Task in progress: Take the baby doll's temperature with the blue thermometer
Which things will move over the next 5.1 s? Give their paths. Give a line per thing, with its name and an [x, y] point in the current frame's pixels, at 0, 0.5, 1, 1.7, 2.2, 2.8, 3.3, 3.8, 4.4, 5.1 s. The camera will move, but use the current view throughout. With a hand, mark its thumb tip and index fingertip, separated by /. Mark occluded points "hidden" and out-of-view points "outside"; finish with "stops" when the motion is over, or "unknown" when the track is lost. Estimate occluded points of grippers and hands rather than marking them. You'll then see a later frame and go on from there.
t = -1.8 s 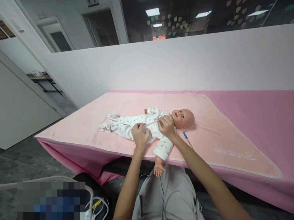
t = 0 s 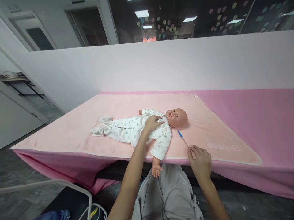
blue-capped thermometer: [184, 140] [167, 125] hidden hidden hidden hidden hidden hidden hidden hidden
white patterned doll onesie: [139, 127] [138, 129] [137, 127] [135, 129] stops
left hand: [163, 122]/[162, 120] [153, 114]/[155, 116] [150, 112]/[150, 112] [147, 115]/[149, 113] stops
right hand: [190, 150]/[191, 148] [174, 130]/[171, 129] [158, 119]/[156, 121] [158, 120]/[156, 122] [155, 122]/[153, 123] [175, 106]/[175, 113] [184, 109]/[175, 112] [197, 109]/[196, 107] [178, 112]/[174, 109] [183, 109]/[175, 113]

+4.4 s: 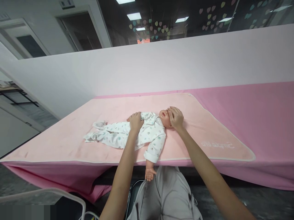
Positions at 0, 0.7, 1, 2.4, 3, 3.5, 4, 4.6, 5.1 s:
right hand: [170, 112]/[167, 110] [176, 109]/[169, 113] [183, 111]/[182, 107] [175, 108]/[172, 110] [177, 111]/[170, 113] [177, 110]/[180, 102] [167, 114]/[165, 112] [178, 110]/[172, 112] [190, 108]/[193, 101]

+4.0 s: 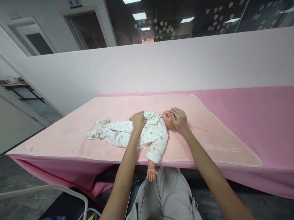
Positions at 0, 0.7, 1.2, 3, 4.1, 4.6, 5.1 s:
left hand: [144, 119]/[144, 114] [143, 119]/[144, 114] [143, 119]/[144, 114] [153, 121]/[154, 118] [151, 119]/[153, 118] [151, 118]/[152, 118] [147, 117]/[146, 112]
right hand: [171, 114]/[168, 112] [182, 110]/[175, 112] [194, 109]/[198, 102] [187, 110]/[188, 105] [161, 112]/[158, 111] [169, 111]/[167, 108] [166, 114]/[163, 110]

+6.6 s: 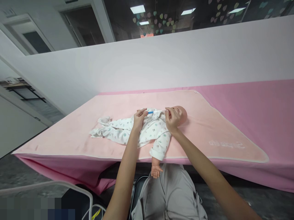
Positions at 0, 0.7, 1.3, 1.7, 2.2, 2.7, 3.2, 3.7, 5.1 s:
blue-capped thermometer: [156, 111] [156, 111] [155, 113] [153, 116] [153, 117] [154, 116] [181, 127] [183, 137] [183, 135]
left hand: [147, 112]/[146, 109] [148, 112]/[146, 109] [146, 111]/[147, 110] [146, 111]/[148, 110] [146, 110]/[148, 110] [145, 110]/[148, 110] [154, 115]/[157, 115] stops
right hand: [168, 111]/[165, 109] [168, 112]/[165, 110] [165, 113]/[164, 116] [164, 113]/[165, 120] [164, 113]/[166, 120] [164, 114]/[165, 120] [197, 127]/[194, 129] [184, 134]/[191, 142] [158, 118]/[154, 119]

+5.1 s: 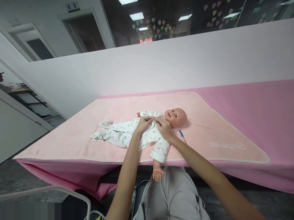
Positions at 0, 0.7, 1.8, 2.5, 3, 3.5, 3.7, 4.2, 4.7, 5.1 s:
left hand: [155, 119]/[156, 118] [156, 121]/[158, 120] [155, 121]/[156, 119] [150, 118]/[151, 116] [148, 129]/[148, 125] stops
right hand: [158, 121]/[154, 122] [157, 120]/[155, 119] [158, 121]/[154, 120] [157, 124]/[153, 125] [152, 126]/[149, 126] [154, 128]/[152, 127] [152, 127]/[152, 127] stops

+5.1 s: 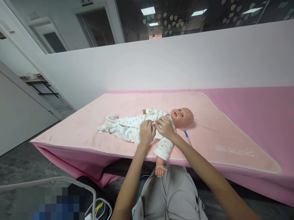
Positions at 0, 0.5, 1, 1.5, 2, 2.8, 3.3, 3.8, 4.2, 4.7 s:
left hand: [154, 125]/[155, 124] [155, 126]/[155, 123] [154, 125]/[155, 124] [154, 125]/[155, 123] [153, 125]/[155, 124] [147, 126]/[149, 124] [142, 131]/[145, 126] [144, 129]/[145, 128] [143, 129]/[145, 129] [145, 128]/[146, 127]
right hand: [156, 123]/[155, 124] [157, 124]/[156, 125] [157, 123]/[156, 124] [157, 122]/[156, 123] [157, 124]/[156, 123] [157, 125]/[154, 120] [147, 126]/[147, 127] stops

